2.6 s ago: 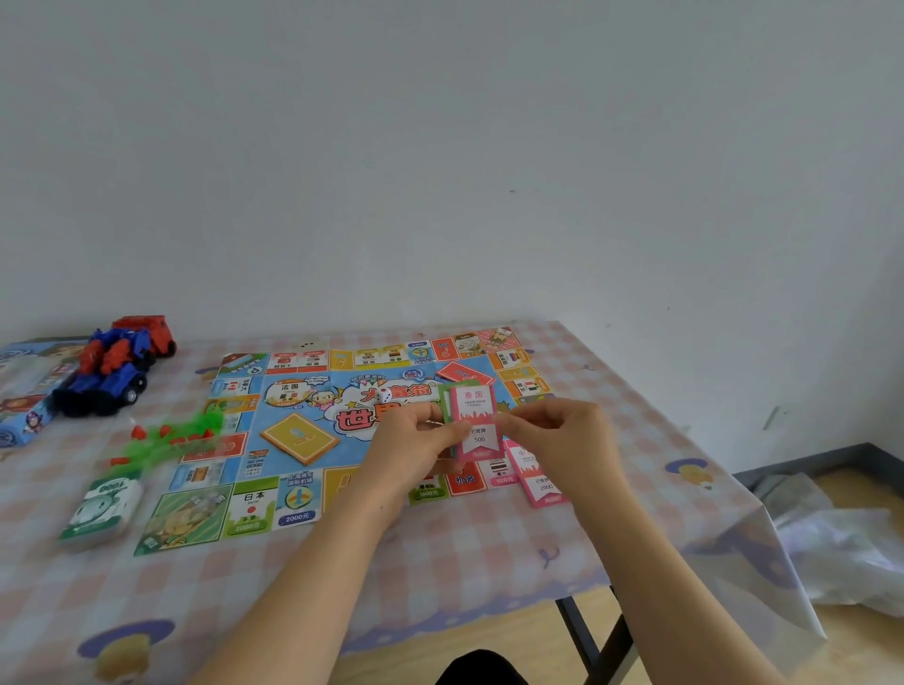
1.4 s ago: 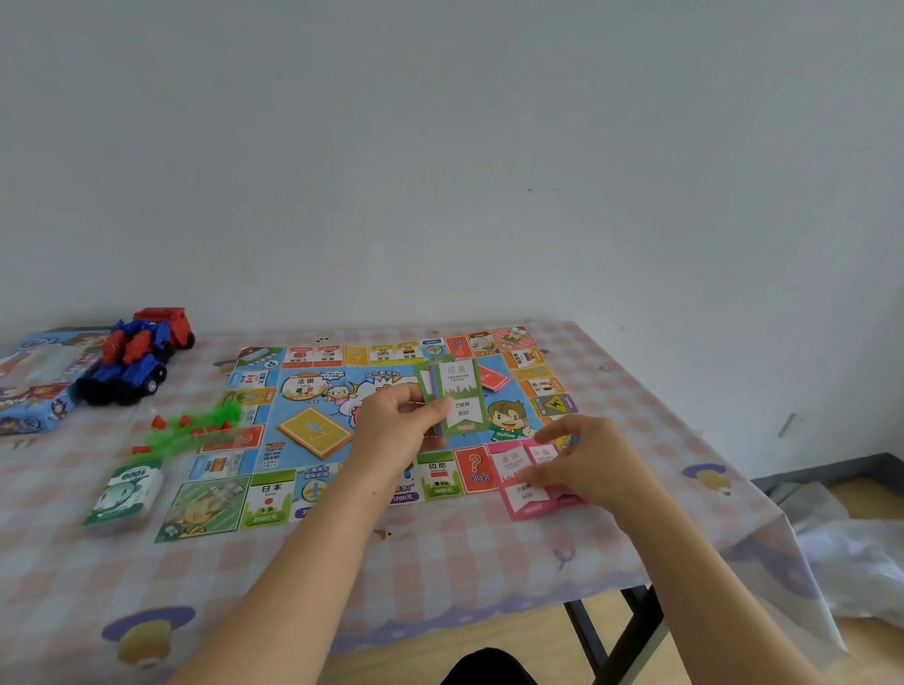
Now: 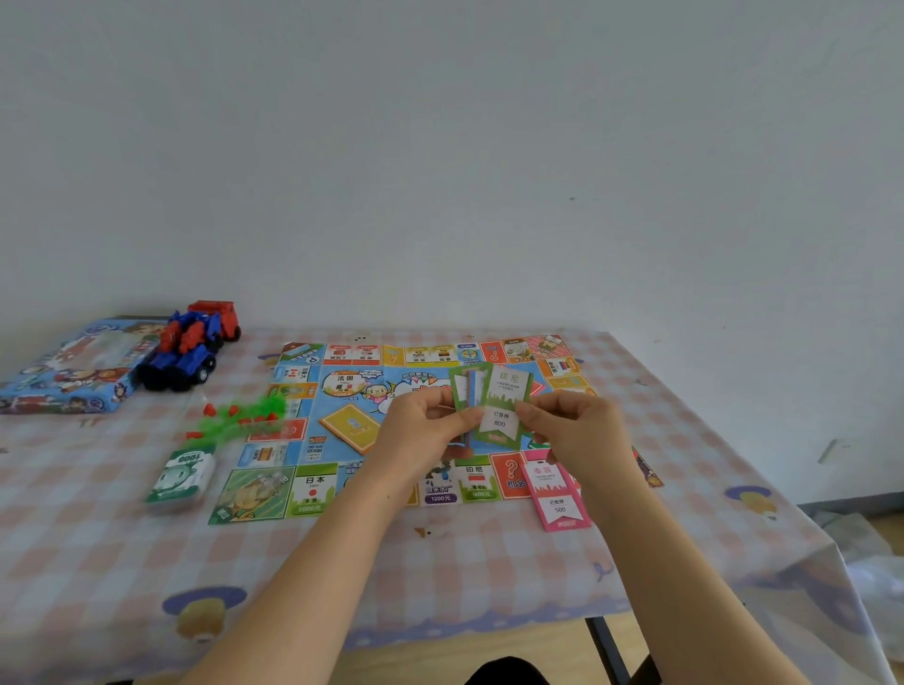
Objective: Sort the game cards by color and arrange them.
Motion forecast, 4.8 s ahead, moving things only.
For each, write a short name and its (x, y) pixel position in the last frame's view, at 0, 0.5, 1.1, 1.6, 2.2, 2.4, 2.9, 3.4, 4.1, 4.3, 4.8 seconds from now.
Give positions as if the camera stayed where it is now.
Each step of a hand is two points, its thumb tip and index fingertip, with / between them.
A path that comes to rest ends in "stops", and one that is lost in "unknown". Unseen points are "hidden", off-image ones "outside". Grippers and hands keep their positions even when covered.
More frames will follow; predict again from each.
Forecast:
green property card: (503, 404) (483, 493) (483, 501) stops
blue property card: hidden (445, 397) (455, 405) (415, 380) (317, 359) (325, 337) (329, 331) (355, 400) (396, 420) (404, 417) (412, 436)
stack of mixed-color property cards: (469, 393) (417, 382) (424, 389) (378, 366) (278, 347) (252, 342) (243, 325) (316, 384) (373, 401) (379, 402) (388, 422)
left hand: (482, 406)/(481, 405) (437, 394)/(433, 395) (446, 401)/(443, 403) (399, 377)/(397, 374) (291, 356)/(293, 353) (246, 345)/(250, 338) (237, 326)/(237, 319) (328, 390)/(321, 391) (386, 415)/(386, 408) (394, 414)/(401, 402) (408, 433)/(415, 411)
right hand: (515, 399)/(518, 412) (491, 493)/(500, 463) (481, 395)/(486, 410) (420, 365)/(432, 381) (325, 346)/(331, 348) (330, 329)/(340, 300) (335, 320)/(344, 289) (354, 393)/(368, 363) (397, 401)/(404, 395) (408, 403)/(412, 398) (413, 431)/(417, 422)

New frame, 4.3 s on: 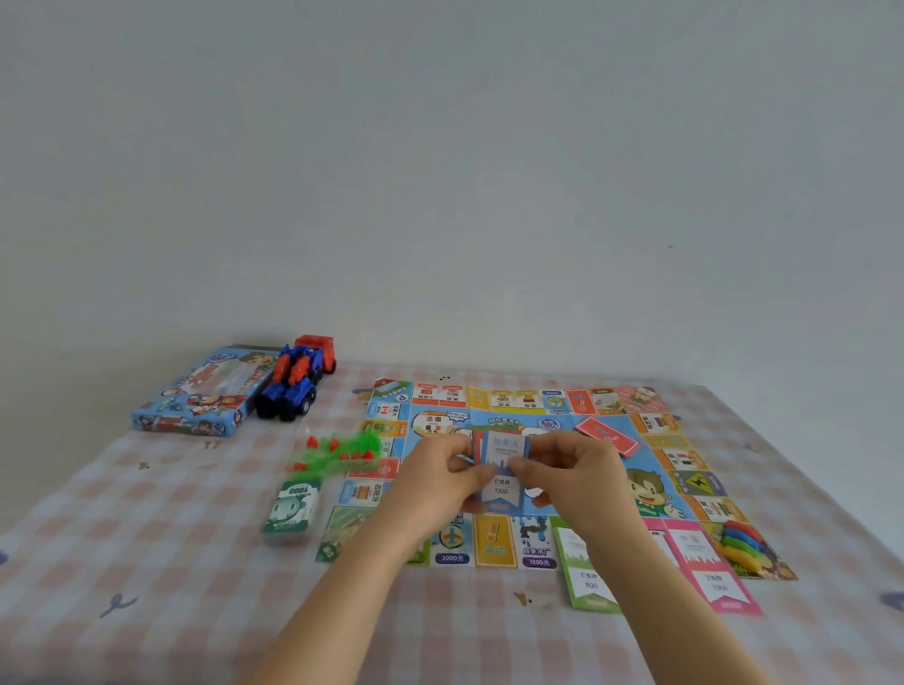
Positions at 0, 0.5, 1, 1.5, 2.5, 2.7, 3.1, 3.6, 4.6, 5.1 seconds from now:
blue property card: (503, 470) (508, 490) (510, 487) (501, 447) (481, 580) (478, 587) (479, 596) (467, 602) stops
stack of mixed-color property cards: (479, 452) (486, 474) (493, 479) (497, 451) (480, 605) (477, 612) hidden hidden hidden hidden
left hand: (492, 466)/(500, 454) (506, 487)/(511, 463) (513, 476)/(519, 448) (495, 434)/(496, 424) (470, 619)/(453, 550) (463, 628)/(461, 552) (458, 625)/(455, 565) (426, 456)/(422, 450) (278, 457)/(281, 471) (289, 465)/(282, 483)
right hand: (509, 456)/(515, 453) (514, 486)/(520, 478) (521, 483)/(519, 474) (536, 464)/(533, 455) (486, 619)/(468, 545) (483, 629)/(465, 554) (484, 634)/(475, 565) (470, 491)/(459, 482) (286, 509)/(303, 483) (286, 525)/(310, 486)

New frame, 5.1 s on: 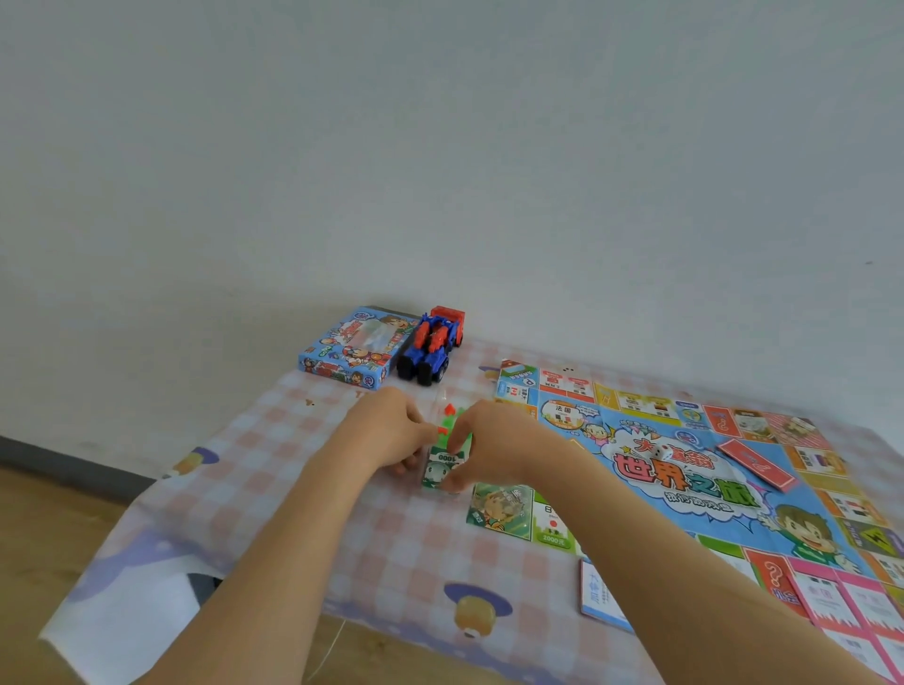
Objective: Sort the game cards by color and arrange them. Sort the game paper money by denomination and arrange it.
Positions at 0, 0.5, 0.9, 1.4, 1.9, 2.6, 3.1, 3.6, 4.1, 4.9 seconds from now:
stack of game paper money: (444, 466) (439, 462) (451, 454) (460, 464) (448, 451) hidden hidden hidden (489, 425) (563, 467)
clear plastic wrapper: (442, 455) (439, 444) (447, 424) (447, 422) (445, 425) (442, 428) (443, 437) (396, 417) hidden hidden
left hand: (435, 428)/(427, 444) (434, 430)/(423, 445) (437, 421)/(433, 431) (436, 438)/(439, 437) (445, 427)/(441, 438) (439, 432)/(442, 438) (434, 426)/(428, 440) (397, 402)/(353, 401) (501, 398)/(501, 427) (555, 467)/(553, 457)
right hand: (438, 484)/(453, 452) (438, 471)/(446, 428) (466, 436)/(455, 420) (449, 437)/(475, 462) (455, 440)/(467, 454) (448, 443)/(482, 445) (472, 424)/(471, 414) (500, 417)/(481, 395) (531, 423)/(511, 408) (569, 459)/(563, 447)

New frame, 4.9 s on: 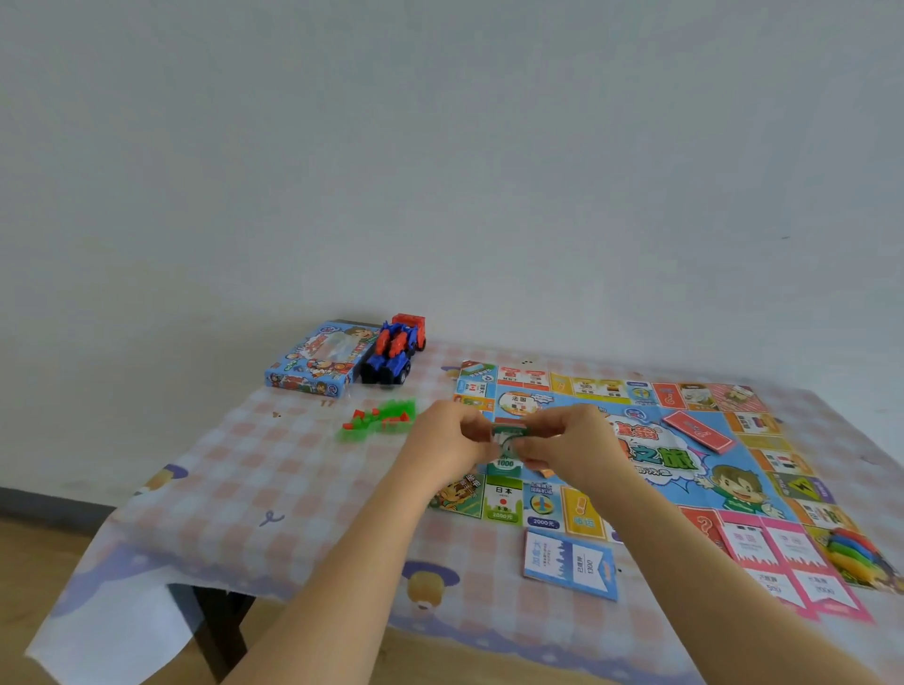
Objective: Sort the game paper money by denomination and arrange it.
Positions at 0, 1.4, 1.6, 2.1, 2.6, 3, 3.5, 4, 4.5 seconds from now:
stack of game paper money: (507, 448) (598, 386) (595, 381) (565, 378) (566, 380) (557, 383) (548, 384) (531, 379) (532, 379)
bunch of green 1000 game bills: hidden (593, 397) (595, 394) (591, 397) (599, 412) (596, 419) (592, 419) (577, 400) (580, 394)
left hand: (502, 450)/(500, 441) (592, 403)/(587, 390) (588, 403)/(584, 387) (582, 412)/(571, 394) (588, 418)/(574, 396) (586, 420)/(569, 400) (581, 419)/(563, 398) (562, 399)/(554, 392) (561, 392)/(560, 391)
right hand: (513, 440)/(509, 430) (596, 386)/(604, 397) (598, 382)/(604, 392) (590, 387)/(596, 389) (572, 369)/(591, 390) (569, 377)/(584, 388) (567, 379)/(583, 390) (571, 387)/(579, 404) (580, 395)/(580, 400)

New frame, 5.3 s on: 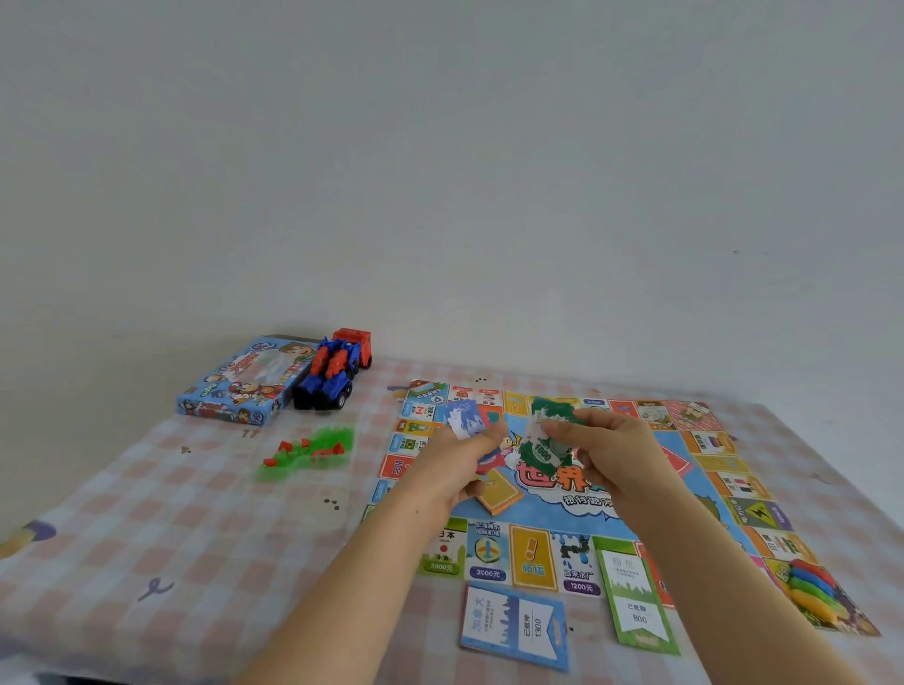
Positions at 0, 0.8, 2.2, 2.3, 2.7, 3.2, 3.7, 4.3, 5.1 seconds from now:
stack of game paper money: (470, 428) (479, 440) (405, 487) stops
bunch of green 1000 game bills: (547, 435) (548, 445) (505, 462) (512, 466) (539, 509) (549, 497) (580, 483) (558, 526) (541, 517)
left hand: (508, 417)/(505, 428) (501, 429)/(501, 441) (508, 494)/(491, 457) (508, 491)/(499, 473) (532, 527)/(526, 499) (533, 480)/(529, 461) (569, 594)/(553, 559) (524, 520)/(538, 495) (525, 512)/(541, 487)
right hand: (544, 424)/(549, 425) (549, 432)/(552, 435) (513, 455)/(523, 453) (517, 463)/(529, 463) (547, 520)/(555, 504) (566, 500)/(566, 493) (591, 490)/(594, 481) (578, 534)/(565, 489) (558, 517)/(555, 515)

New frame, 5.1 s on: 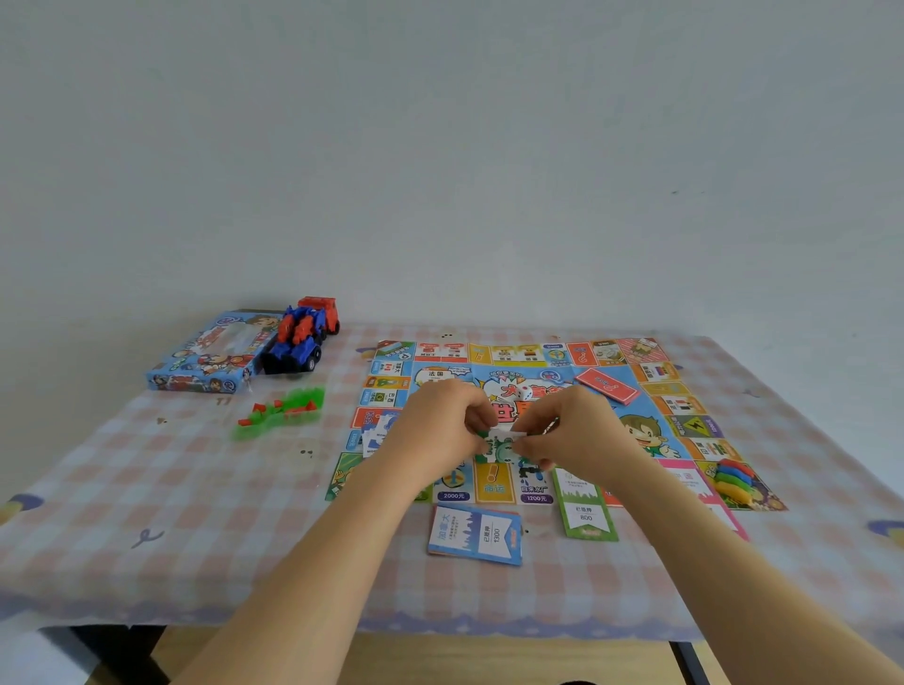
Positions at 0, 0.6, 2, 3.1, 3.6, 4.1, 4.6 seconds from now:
bunch of green 1000 game bills: (500, 445) (496, 443) (506, 421) (697, 348) (679, 358) (687, 341) (686, 351)
left hand: (486, 442)/(499, 420) (494, 427)/(500, 421) (497, 416)/(493, 409) (669, 357)/(662, 338) (669, 380)/(641, 368) (662, 335)/(653, 313) (668, 343)/(679, 340)
right hand: (515, 443)/(512, 442) (513, 434)/(507, 433) (515, 425)/(515, 425) (716, 351)/(718, 347) (698, 361)/(696, 355) (710, 339)/(696, 337) (712, 349)/(697, 345)

